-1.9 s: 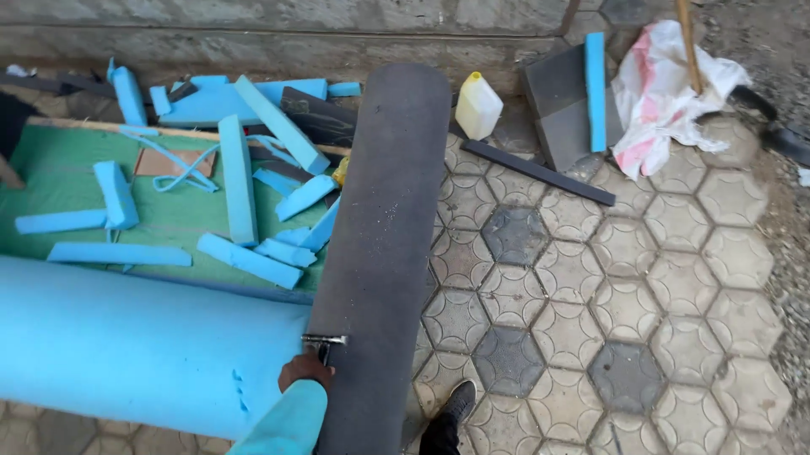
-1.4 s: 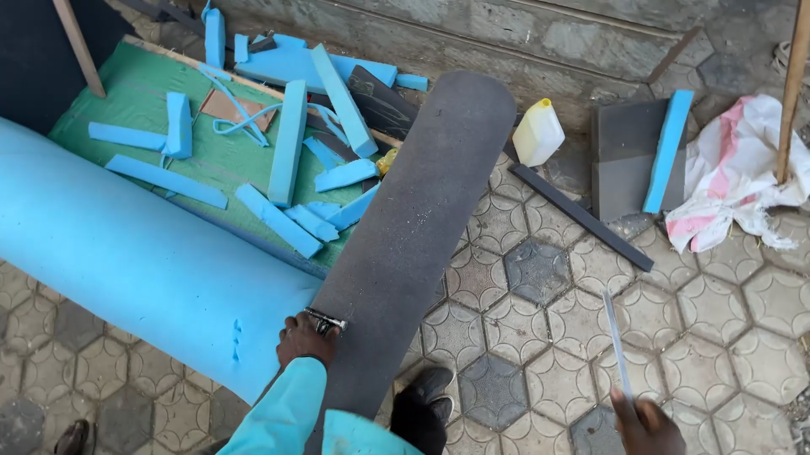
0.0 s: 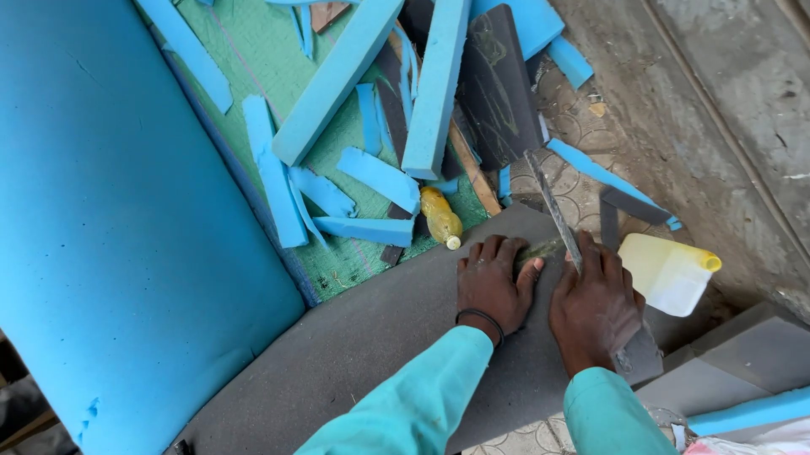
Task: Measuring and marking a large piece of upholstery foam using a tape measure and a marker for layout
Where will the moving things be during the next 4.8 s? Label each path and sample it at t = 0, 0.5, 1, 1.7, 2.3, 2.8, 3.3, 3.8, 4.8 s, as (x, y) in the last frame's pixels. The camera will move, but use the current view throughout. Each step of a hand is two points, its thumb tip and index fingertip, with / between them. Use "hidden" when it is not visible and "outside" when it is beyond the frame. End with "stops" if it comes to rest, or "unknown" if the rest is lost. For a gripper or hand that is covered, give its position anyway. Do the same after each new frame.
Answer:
thin metal hacksaw blade: (562, 227) (545, 230) (552, 228) (553, 230) (557, 224) (553, 220) (551, 223) (552, 226) (610, 226)
left hand: (540, 258)/(524, 244) (538, 260)/(532, 257) (551, 249)/(536, 249) (521, 297)/(515, 270) (532, 254)/(517, 257) (538, 253)/(526, 259) (519, 262)/(513, 262) (546, 289)/(542, 258) (573, 268)/(549, 234)
right hand: (573, 261)/(582, 233) (559, 263)/(571, 236) (565, 261)/(580, 233) (564, 267)/(578, 235) (568, 264)/(580, 234) (565, 259)/(578, 233) (564, 263)/(577, 233) (567, 262)/(579, 237) (603, 267)/(610, 272)

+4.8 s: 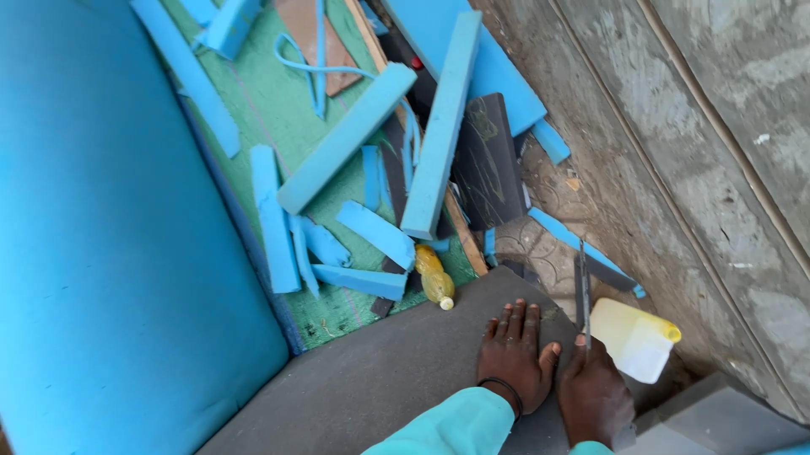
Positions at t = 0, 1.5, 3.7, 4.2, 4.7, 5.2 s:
thin metal hacksaw blade: (586, 303) outside hidden hidden outside outside
left hand: (556, 342)/(534, 307) outside outside/(27, 318) outside outside outside
right hand: (581, 341)/(586, 344) outside unknown

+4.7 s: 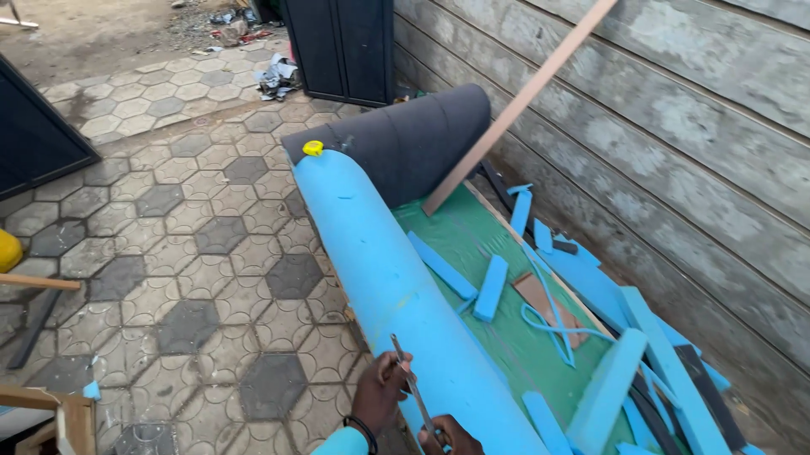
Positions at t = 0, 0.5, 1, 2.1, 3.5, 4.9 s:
thin metal hacksaw blade: (415, 392) (302, 289) (286, 200) (319, 120) (306, 88) (363, 30)
yellow tape measure: (313, 148) (313, 148) (313, 148) (313, 148) (290, 81) (310, 35)
left hand: (405, 356)/(413, 362) (269, 249)/(278, 260) (257, 177)/(259, 189) (294, 106)/(287, 114) (307, 71)/(311, 84) (310, 57)/(314, 63)
right hand: (405, 406)/(411, 430) (328, 316)/(327, 335) (313, 213)/(312, 225) (308, 132)/(308, 135) (287, 80)/(295, 94) (338, 33)/(340, 40)

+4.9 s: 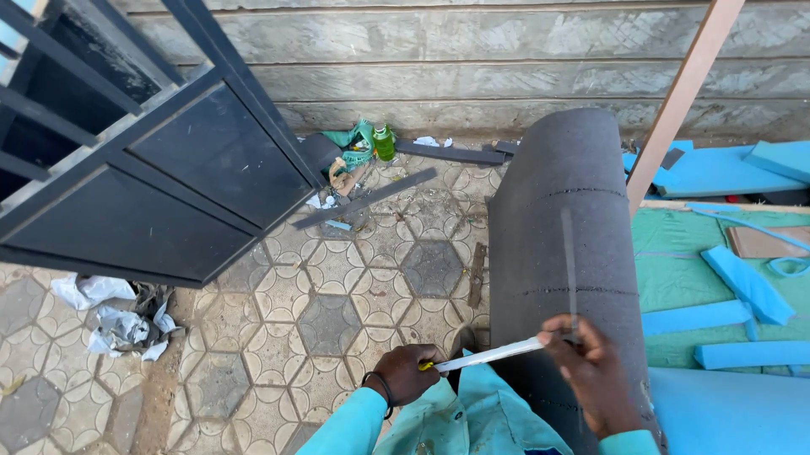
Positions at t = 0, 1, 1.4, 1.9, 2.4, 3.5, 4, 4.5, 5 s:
thin metal hacksaw blade: (572, 278) (669, 333) (471, 359) (425, 392) (449, 408) hidden hidden (491, 416) (464, 423)
yellow tape measure: (428, 367) (491, 157) (511, 166) (558, 262) (534, 373) (531, 425) (533, 431) (574, 439) (520, 434)
left hand: (433, 374)/(442, 369) (502, 169)/(498, 173) (518, 167)/(510, 162) (563, 262)/(557, 261) (549, 372)/(541, 372) (568, 440)/(566, 434) outside/(575, 446) outside/(566, 451) (556, 454)/(557, 448)
right hand: (544, 334)/(545, 334) (628, 337)/(619, 336) (438, 341)/(438, 339) (404, 363)/(407, 364) (452, 393)/(452, 394) unknown

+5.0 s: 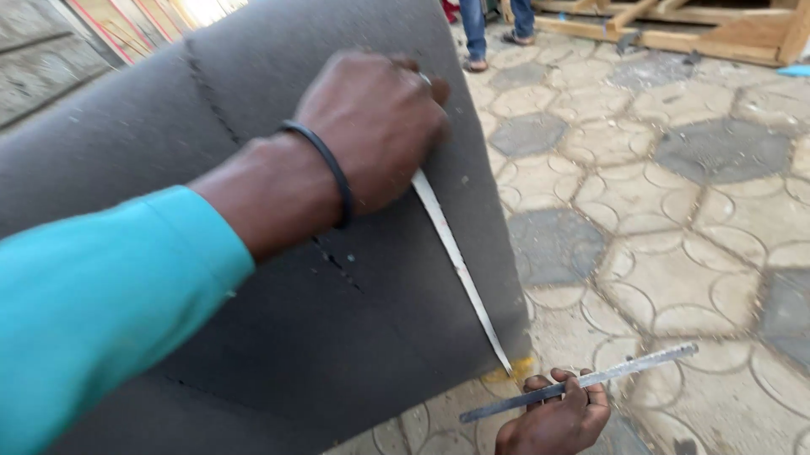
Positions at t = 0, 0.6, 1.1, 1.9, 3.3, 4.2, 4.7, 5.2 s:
thin metal hacksaw blade: (580, 382) (481, 351) (424, 336) (406, 309) (473, 304) hidden hidden (450, 278)
yellow tape measure: (420, 182) (422, 185) (428, 180) (430, 179) (441, 193) (455, 210) (448, 214) (442, 207)
left hand: (420, 122)/(412, 132) (416, 131)/(416, 149) (427, 141)/(428, 147) (429, 138)/(431, 148) (450, 144)/(447, 155) (473, 153)/(472, 154) (466, 159)/(461, 165) (458, 156)/(454, 165)
right hand: (574, 386)/(572, 382) (475, 360)/(460, 355) (409, 353)/(414, 350) (389, 323)/(396, 332) (468, 312)/(478, 306) unknown

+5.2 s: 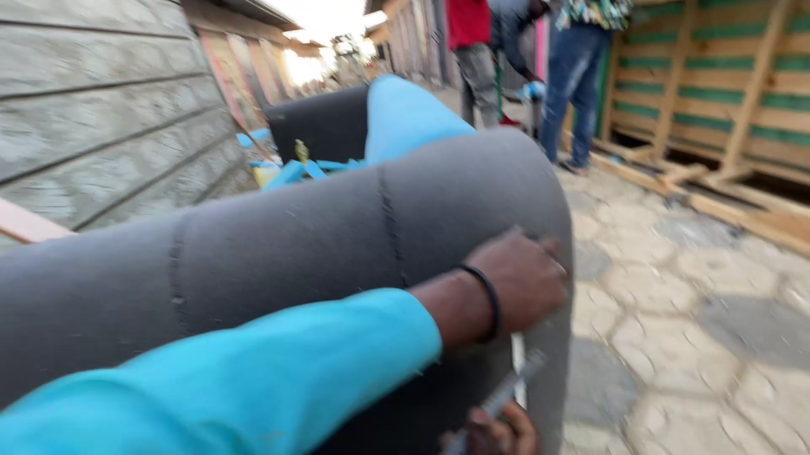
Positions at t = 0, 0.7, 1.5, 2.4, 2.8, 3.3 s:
thin metal hacksaw blade: (497, 398) (452, 428) (470, 408) (469, 423) stops
left hand: (542, 304)/(535, 309) (544, 306)/(535, 307) (535, 304)/(527, 310) (538, 290)/(531, 294) stops
right hand: (467, 423)/(494, 409) (482, 393)/(526, 365) (475, 402)/(513, 369) (479, 414)/(516, 388) (471, 408)/(506, 377) (472, 410)/(505, 376)

